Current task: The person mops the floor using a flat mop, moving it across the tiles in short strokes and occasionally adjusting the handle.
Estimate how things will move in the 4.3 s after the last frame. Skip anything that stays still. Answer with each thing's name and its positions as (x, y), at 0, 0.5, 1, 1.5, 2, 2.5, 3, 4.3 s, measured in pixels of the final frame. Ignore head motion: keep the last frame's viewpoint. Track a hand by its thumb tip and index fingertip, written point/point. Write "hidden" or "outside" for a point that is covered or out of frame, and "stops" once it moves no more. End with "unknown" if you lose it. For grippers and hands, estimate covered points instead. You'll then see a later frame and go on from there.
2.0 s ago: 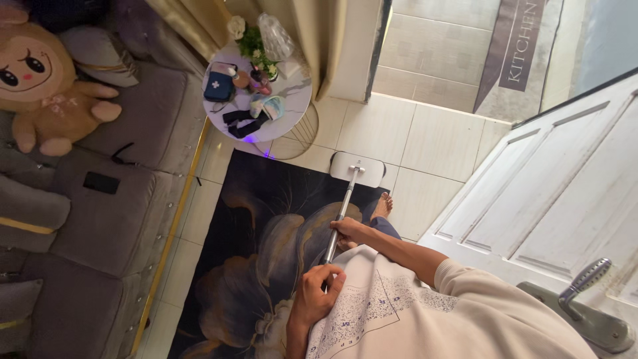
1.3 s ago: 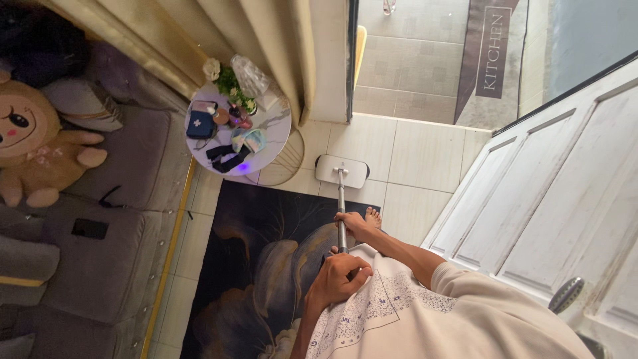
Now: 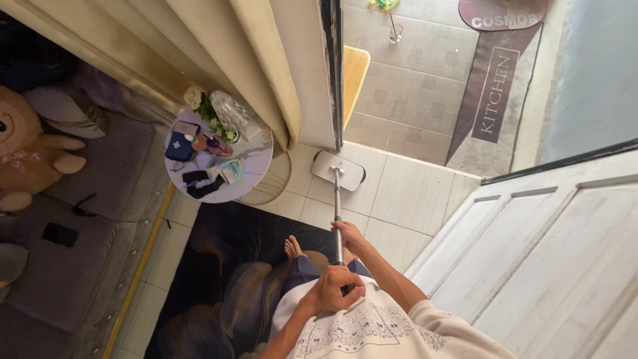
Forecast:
white flat mop with metal handle: (338, 173) (329, 175) (296, 204) (257, 251) (266, 243) (279, 231) (293, 218) (257, 255)
left hand: (362, 290)/(360, 290) (340, 283)/(339, 285) (284, 315)/(286, 317) outside outside/(231, 358) (245, 338)/(250, 331) (293, 307)/(300, 296) outside
right hand: (330, 219)/(330, 223) (323, 215)/(322, 219) (289, 242)/(291, 251) (267, 283)/(270, 287) (264, 281)/(269, 288) (274, 266)/(281, 276) (291, 249)/(297, 259) (268, 278)/(271, 287)

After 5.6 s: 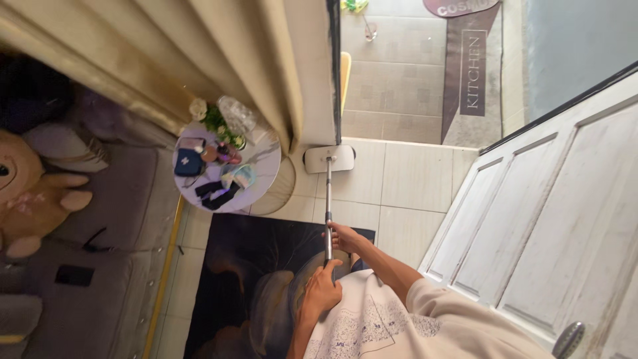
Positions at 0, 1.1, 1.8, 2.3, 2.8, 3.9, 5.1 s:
white flat mop with metal handle: (329, 160) (336, 175) (330, 254) (327, 250) (339, 185) (330, 209) (328, 173)
left hand: (338, 282)/(339, 259) (330, 314)/(335, 301) outside outside (350, 321)/(352, 309) (317, 321)/(316, 309) (339, 300)/(343, 290)
right hand: (327, 221)/(323, 230) (327, 243)/(324, 256) (311, 312)/(313, 321) (314, 309)/(311, 316) (333, 248)/(329, 251) (313, 249)/(311, 256) (323, 237)/(323, 236)

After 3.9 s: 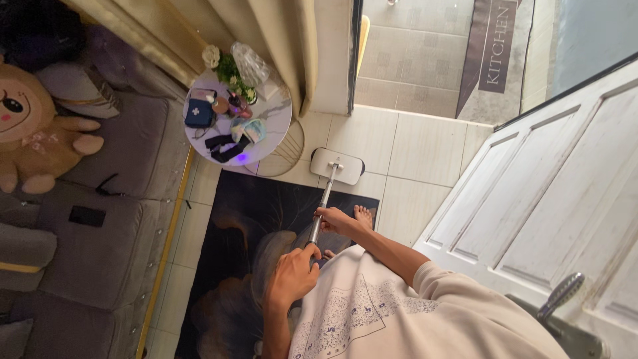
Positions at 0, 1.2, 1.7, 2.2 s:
white flat mop with metal handle: (336, 168) (336, 134) (341, 118) (345, 136)
left hand: (317, 267)/(317, 257) (339, 253)/(344, 245) (357, 231)/(362, 226) (339, 258)/(344, 253)
right hand: (316, 211)/(314, 218) (327, 200)/(327, 199) (333, 177)/(333, 184) (329, 197)/(327, 201)

